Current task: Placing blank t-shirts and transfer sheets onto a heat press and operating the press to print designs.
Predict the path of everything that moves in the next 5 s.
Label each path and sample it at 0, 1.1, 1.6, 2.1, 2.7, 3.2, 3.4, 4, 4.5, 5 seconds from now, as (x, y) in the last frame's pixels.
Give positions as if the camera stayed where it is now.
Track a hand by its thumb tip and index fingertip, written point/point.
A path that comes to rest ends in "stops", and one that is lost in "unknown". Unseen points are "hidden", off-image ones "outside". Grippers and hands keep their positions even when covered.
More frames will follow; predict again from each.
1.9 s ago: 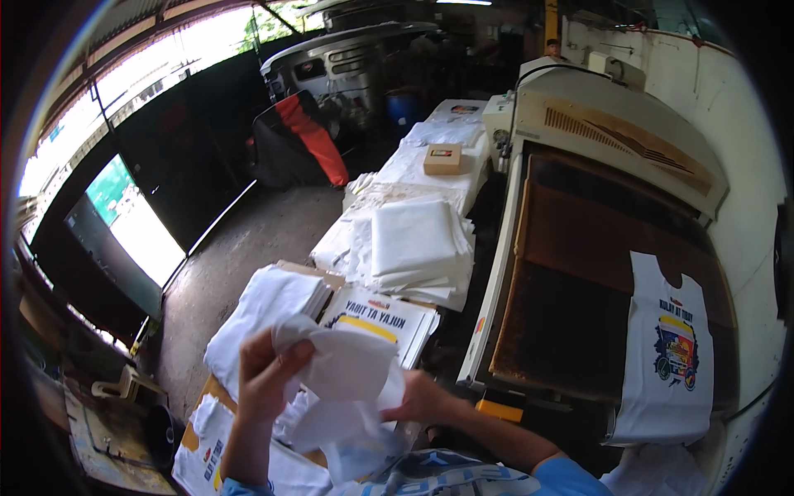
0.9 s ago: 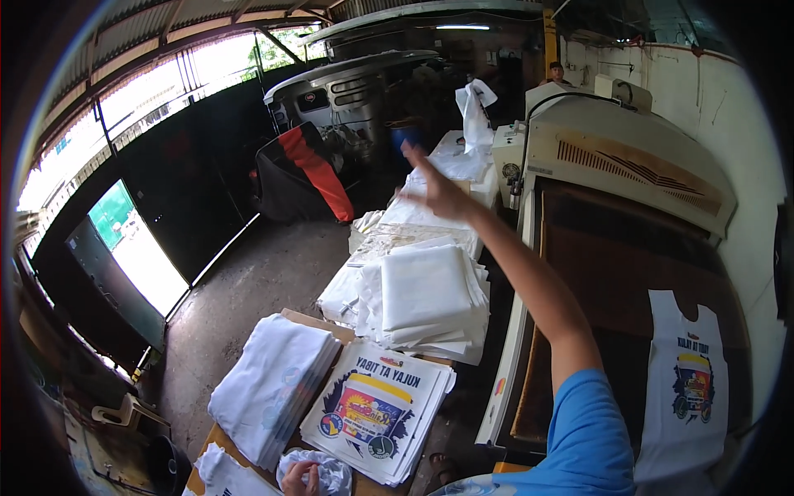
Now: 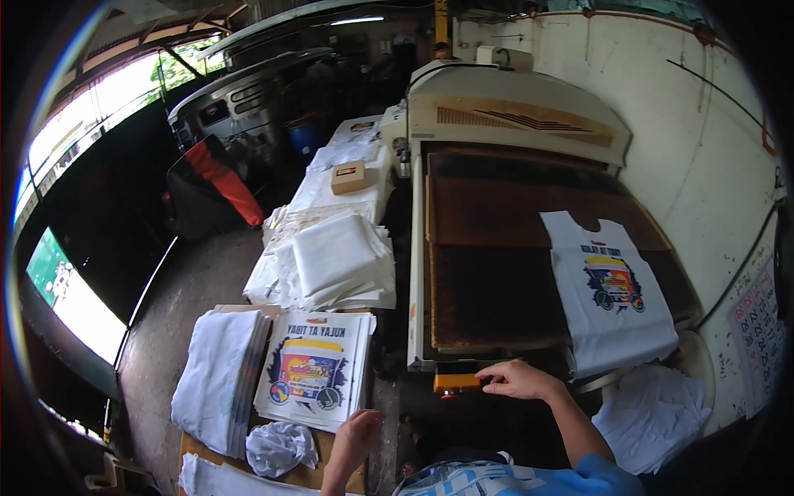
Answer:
white shirt panel with colorful print: (610, 291) (599, 299) (604, 299) (584, 354) outside hidden hidden hidden hidden hidden
left hand: (383, 423)/(387, 417) (555, 389)/(551, 384) (575, 377)/(574, 380) (537, 495)/(538, 488) unknown
right hand: (488, 388)/(482, 375) (667, 343)/(663, 345) (671, 342)/(671, 349) (684, 307)/(680, 309) outside outside unknown

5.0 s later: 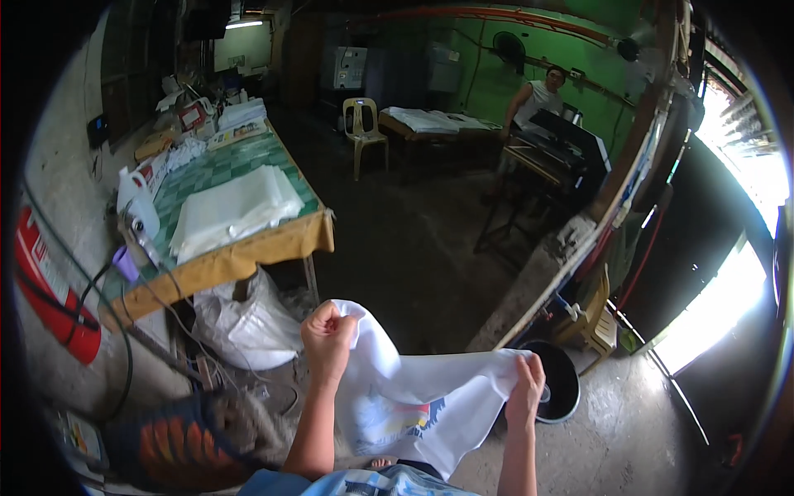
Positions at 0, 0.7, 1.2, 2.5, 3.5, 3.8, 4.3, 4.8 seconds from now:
white shirt panel with colorful print: (416, 399) (438, 199) (397, 163) (415, 112) (456, 99) (454, 94) (452, 88) (449, 99)
left hand: (343, 319)/(338, 333) (385, 134)/(384, 132) (331, 119)/(329, 118) (373, 96)/(373, 95) (444, 81)/(444, 81) (433, 76)/(432, 75) (428, 71)/(428, 71) (434, 77)/(431, 75)
right hand: (519, 360)/(517, 361) (511, 187)/(509, 187) (464, 140)/(462, 141) (452, 97)/(451, 98) (476, 93)/(476, 95) (482, 86)/(482, 87) (487, 74)/(487, 76) (473, 77)/(471, 77)

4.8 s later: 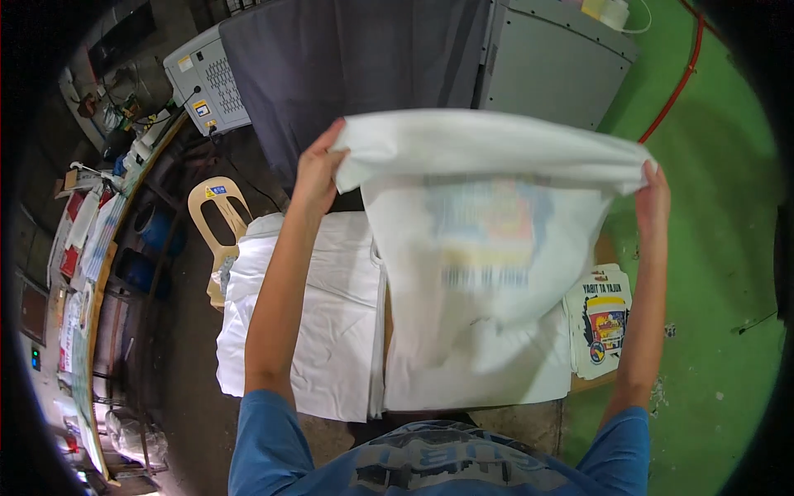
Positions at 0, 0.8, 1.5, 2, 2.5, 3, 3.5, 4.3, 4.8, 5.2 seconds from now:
white shirt panel with colorful print: (484, 229) (489, 307) (476, 316) (475, 314) hidden hidden hidden hidden hidden hidden
left hand: (347, 152)/(347, 126) (405, 375)/(404, 353) (398, 394)/(407, 382) (388, 430)/(388, 422) outside/(381, 495) (325, 492)/(325, 488) (255, 486)/(256, 483) (206, 483)/(210, 483) (157, 475)/(160, 474) outside
right hand: (651, 163)/(644, 155) (582, 353)/(578, 354) (563, 372)/(567, 371) (489, 316)/(483, 308) (357, 358)/(348, 350) (375, 329)/(372, 328) (274, 366)/(273, 360) (159, 430)/(162, 428) (129, 443)/(131, 443) outside

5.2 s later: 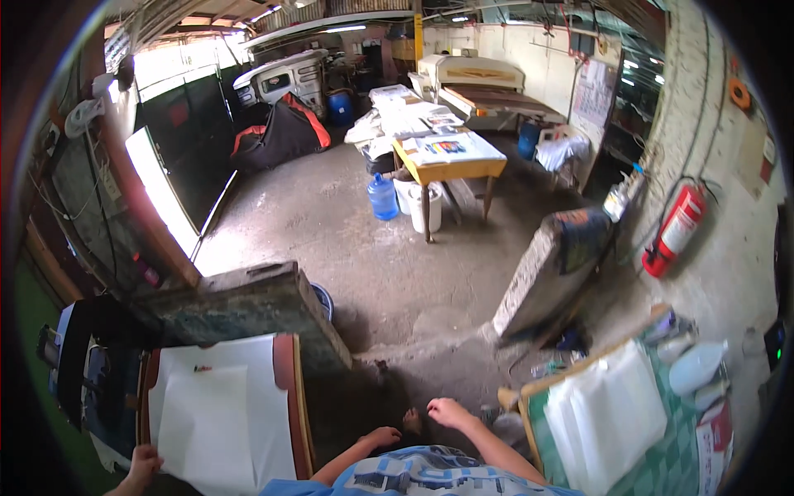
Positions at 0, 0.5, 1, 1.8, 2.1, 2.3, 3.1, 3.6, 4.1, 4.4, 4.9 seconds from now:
blank white shirt panel: hidden hidden hidden hidden hidden hidden hidden (564, 151) (553, 124) (553, 116) (541, 118)
blank white shirt panel: hidden hidden hidden hidden hidden hidden hidden (564, 172) (550, 150) (552, 139) (543, 146)
left hand: (397, 439)/(399, 436) (421, 325)/(423, 326) (413, 291)/(412, 293) (490, 210)/(488, 212) (534, 186)/(536, 188) (524, 184)/(524, 188) (541, 148)/(541, 150) (550, 147)/(549, 149) (552, 125)/(551, 122) (551, 113)/(550, 116) (542, 116)/(542, 117)
right hand: (429, 414)/(428, 409) (461, 333)/(460, 334) (491, 243)/(489, 245) (513, 252)/(513, 254) (548, 260)/(548, 264) (557, 219)/(557, 223) (559, 160)/(558, 162) (564, 148)/(568, 152) (558, 120)/(556, 122) (555, 109)/(553, 111) (543, 112)/(544, 114)

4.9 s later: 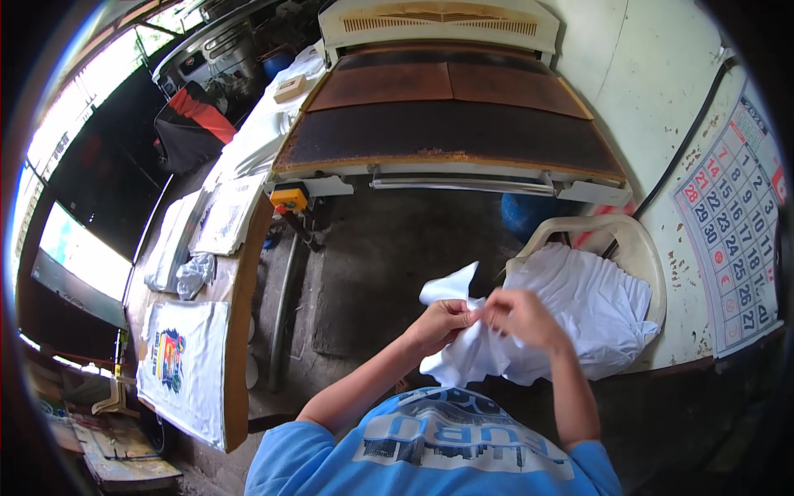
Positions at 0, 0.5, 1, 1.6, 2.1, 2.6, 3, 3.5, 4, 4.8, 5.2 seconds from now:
blank white shirt panel: (457, 335) (402, 339) (314, 279) (310, 148) (306, 112) (363, 119) (376, 124) (367, 111) (349, 72) (373, 38) (383, 61)
blank white shirt panel: (481, 347) (431, 338) (531, 280) (553, 127) (534, 134) stops
left hand: (477, 315)/(478, 317) (421, 287)/(419, 299) (217, 286)/(215, 273) (266, 124)/(268, 113) (267, 87)/(265, 79) (306, 147)/(301, 147) (323, 153)/(319, 156) (318, 145)/(326, 156) (262, 105)/(267, 108) (294, 24)/(293, 19) (308, 51)/(309, 52)
right hand: (483, 307)/(491, 309) (438, 299)/(442, 304) (639, 287)/(637, 279) (533, 69)/(538, 65) (380, 85)/(373, 83) (434, 131)/(438, 133) (433, 146)/(438, 147) (460, 94)/(458, 96) (469, 19)/(468, 19) outside (447, 38)/(448, 41)

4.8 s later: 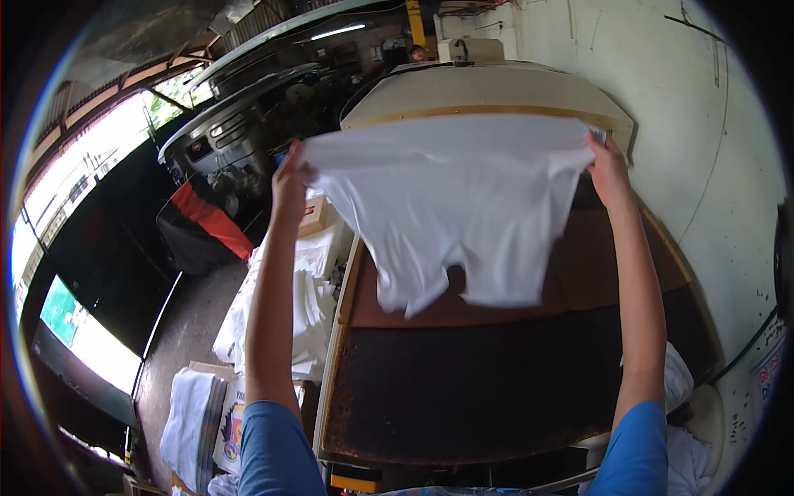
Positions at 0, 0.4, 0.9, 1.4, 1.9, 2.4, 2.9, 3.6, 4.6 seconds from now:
blank white shirt panel: (453, 198) (459, 227) (462, 274) (461, 296) (467, 311) (486, 306) stops
blank white shirt panel: (676, 378) (676, 378) (676, 378) (676, 378) (676, 378) (664, 370) (680, 371) (684, 350) (685, 286)
left hand: (310, 164)/(308, 149) (339, 210)/(341, 207) (373, 320)/(367, 308) (351, 366)/(353, 361) (349, 383)/(346, 371) (613, 432)/(608, 428) (642, 382)/(642, 380) (607, 305)/(603, 309) (576, 199)/(568, 205)
right hand: (593, 134)/(587, 129) (564, 200)/(565, 204) (556, 306)/(562, 313) (580, 342)/(582, 349) (572, 359)/(581, 352) (672, 401)/(677, 394) (689, 386)/(690, 384) (736, 311)/(728, 306) (734, 194)/(728, 185)

